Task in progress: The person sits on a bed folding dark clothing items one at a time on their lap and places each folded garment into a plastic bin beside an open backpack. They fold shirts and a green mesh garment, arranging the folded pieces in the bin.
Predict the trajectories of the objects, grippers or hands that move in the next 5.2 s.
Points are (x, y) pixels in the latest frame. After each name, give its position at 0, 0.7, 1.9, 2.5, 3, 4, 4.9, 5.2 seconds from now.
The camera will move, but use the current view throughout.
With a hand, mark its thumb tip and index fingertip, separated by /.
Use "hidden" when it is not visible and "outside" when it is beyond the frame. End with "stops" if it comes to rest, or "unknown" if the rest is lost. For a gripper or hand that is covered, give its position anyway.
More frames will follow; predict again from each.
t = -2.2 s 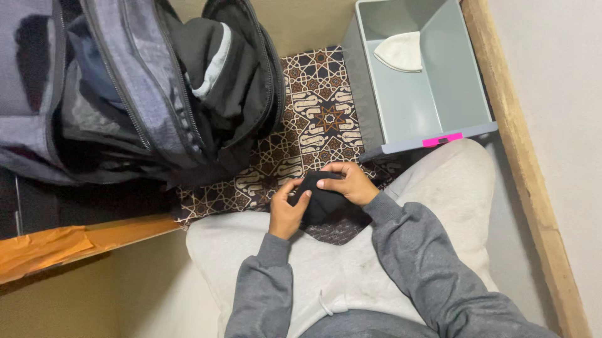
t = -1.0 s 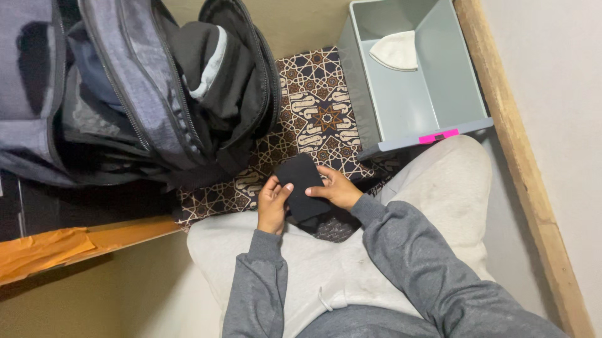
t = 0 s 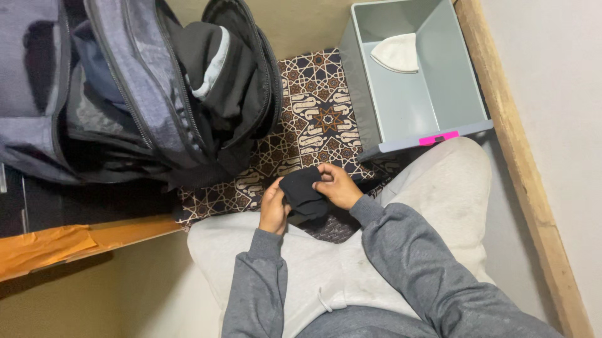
small folded black cloth: (304, 192) (308, 201) (305, 180) (335, 181) (416, 154) (426, 77) (463, 20) (463, 20)
white folded cloth: (397, 54) (397, 54) (397, 54) (397, 54) (397, 54) (397, 54) (375, 61) (368, 66)
gray plastic bin with pink latch: (418, 76) (418, 76) (418, 76) (418, 76) (418, 76) (418, 76) (389, 94) (410, 75)
left hand: (286, 184)/(295, 177) (297, 185)/(302, 182) (281, 189)/(286, 176) (272, 191)/(287, 179) (307, 185)/(302, 143) (355, 115)/(354, 116) (366, 74)/(357, 57) (344, 106)/(340, 86)
right hand: (312, 184)/(311, 176) (311, 174)/(310, 175) (302, 183)/(297, 172) (296, 184)/(294, 175) (353, 158)/(333, 156) (385, 113)/(390, 107) (386, 123)/(387, 120) (411, 111)/(414, 104)

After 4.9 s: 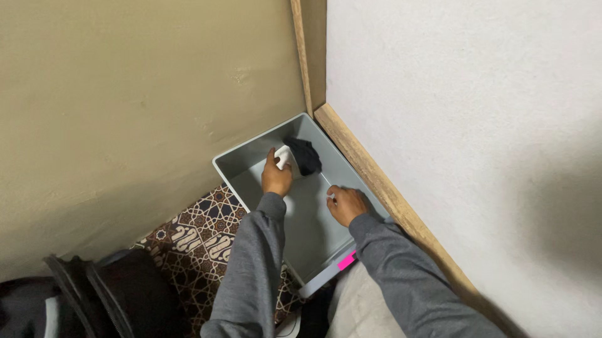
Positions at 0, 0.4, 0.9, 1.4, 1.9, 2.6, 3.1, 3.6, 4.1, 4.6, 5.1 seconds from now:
small folded black cloth: (305, 156) (305, 156) (305, 156) (305, 156) (305, 156) (305, 156) (321, 155) (312, 148) (300, 164) stops
gray plastic bin with pink latch: (303, 197) (298, 200) (293, 204) (289, 205) (298, 199) (307, 196) stops
left hand: (289, 162)/(275, 147) (282, 196)/(273, 176) (290, 194)/(276, 172) (303, 187)/(291, 165) (311, 181)/(302, 159) (322, 183)/(310, 164) (336, 180)/(342, 161) (328, 174)/(321, 143) (303, 208)/(302, 191) (247, 270)/(245, 257) (256, 276)/(254, 251)
right hand: (327, 199)/(328, 195) (335, 196)/(336, 188) (338, 230)/(340, 210) (339, 231)/(345, 207) (376, 209)/(367, 196) (368, 217)/(373, 201) (321, 281)/(323, 274) (320, 279)/(321, 275) (325, 260)/(322, 252) (328, 254)/(325, 246) (287, 282)/(288, 249)

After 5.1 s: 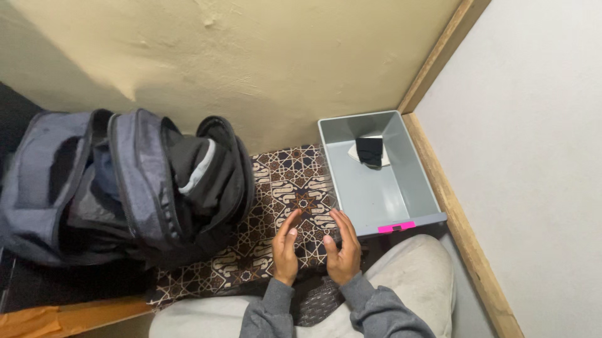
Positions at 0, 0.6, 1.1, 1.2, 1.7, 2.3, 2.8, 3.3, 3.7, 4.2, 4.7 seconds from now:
thin black garment: hidden hidden hidden hidden hidden (205, 232) (221, 243) (263, 258) (274, 257) (272, 253) (257, 256)
left hand: (293, 229)/(296, 211) (252, 239)/(247, 224) (226, 215)/(221, 202) (227, 216)/(222, 201) (243, 214)/(240, 199) (208, 239)/(207, 234) (219, 262)/(219, 254) (266, 290)/(267, 280) (284, 293)/(284, 286) (283, 283)/(280, 293) (236, 262)/(261, 246)
right hand: (327, 234)/(333, 212) (315, 245)/(317, 216) (270, 230)/(274, 211) (251, 217)/(264, 196) (255, 213)/(258, 206) (235, 279)/(238, 249) (256, 265)/(257, 241) (276, 244)/(261, 261) (270, 252)/(265, 258) (273, 246)/(267, 247) (284, 261)/(287, 269)

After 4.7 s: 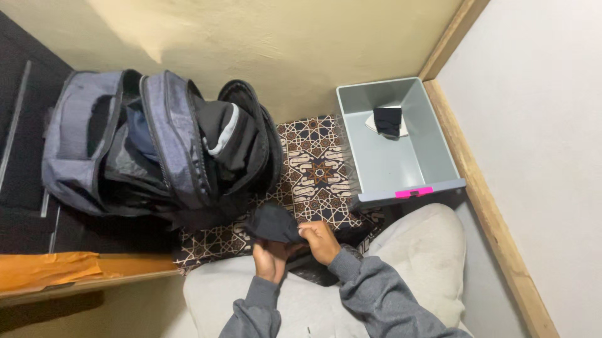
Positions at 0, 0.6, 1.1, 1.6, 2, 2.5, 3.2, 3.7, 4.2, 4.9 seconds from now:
thin black garment: (274, 224) (290, 240) (294, 239) (302, 222) (294, 216) (294, 236) (312, 244) (293, 240) (302, 221) (298, 232)
left hand: (254, 229)/(278, 216) (288, 235)/(288, 220) (292, 232)/(293, 223) (277, 221)/(282, 222) (253, 225)/(267, 215) (276, 230)/(284, 218) (271, 227)/(261, 211) (277, 234)/(284, 220) (295, 234)/(281, 212) (287, 225)/(289, 224)
right hand: (301, 229)/(303, 237) (292, 230)/(291, 227) (302, 228)/(295, 219) (327, 199)/(323, 207) (339, 201)/(332, 196) (303, 224)/(304, 219) (306, 214)/(302, 227) (300, 230)/(299, 211) (302, 225)/(302, 222) (294, 236)/(293, 222)

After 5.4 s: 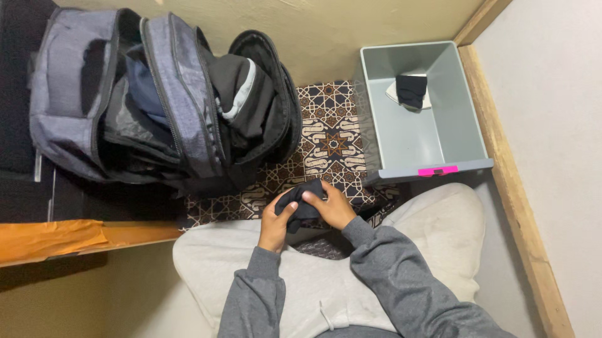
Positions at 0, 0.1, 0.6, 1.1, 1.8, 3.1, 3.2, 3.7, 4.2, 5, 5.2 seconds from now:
thin black garment: (302, 201) (303, 200) (299, 194) (300, 201) (303, 196) (331, 178) (327, 177) (348, 175) (338, 165) (322, 173) (324, 181)
left hand: (297, 205)/(297, 190) (300, 206)/(298, 191) (298, 202)/(298, 194) (306, 214)/(293, 185) (293, 200)/(275, 182) (269, 204)/(281, 222) (280, 203)/(293, 214) (317, 176)/(321, 168) (272, 182)/(308, 147) (293, 185)/(299, 174) (290, 193)/(302, 179)
right hand: (308, 196)/(312, 190) (306, 201)/(307, 193) (305, 208)/(312, 171) (311, 197)/(306, 193) (309, 195)/(309, 192) (344, 167)/(330, 156) (346, 164)/(336, 150) (365, 139)/(353, 135) (378, 128)/(361, 134) (346, 171)/(346, 153) (355, 166)/(355, 153)

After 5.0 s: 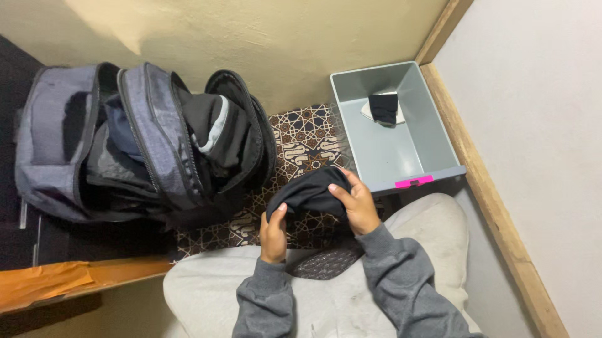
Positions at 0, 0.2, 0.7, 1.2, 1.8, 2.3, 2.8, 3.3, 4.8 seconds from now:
thin black garment: (309, 192) (311, 200) (308, 216) (334, 230) (313, 226) (331, 216) (315, 214) (318, 210) (314, 229)
left hand: (282, 206)/(287, 195) (280, 215)/(290, 200) (269, 210)/(293, 193) (318, 228)/(325, 224) (295, 217)/(289, 195) (302, 220)/(306, 202) (302, 214)/(302, 213) (286, 210)/(308, 203) (291, 210)/(304, 211)
right hand: (331, 188)/(329, 170) (338, 182)/(337, 170) (335, 199)/(314, 202) (337, 197)/(334, 203) (332, 219)/(330, 215) (346, 195)/(346, 191) (332, 206)/(333, 188) (314, 226)/(321, 201) (314, 227)/(313, 202)

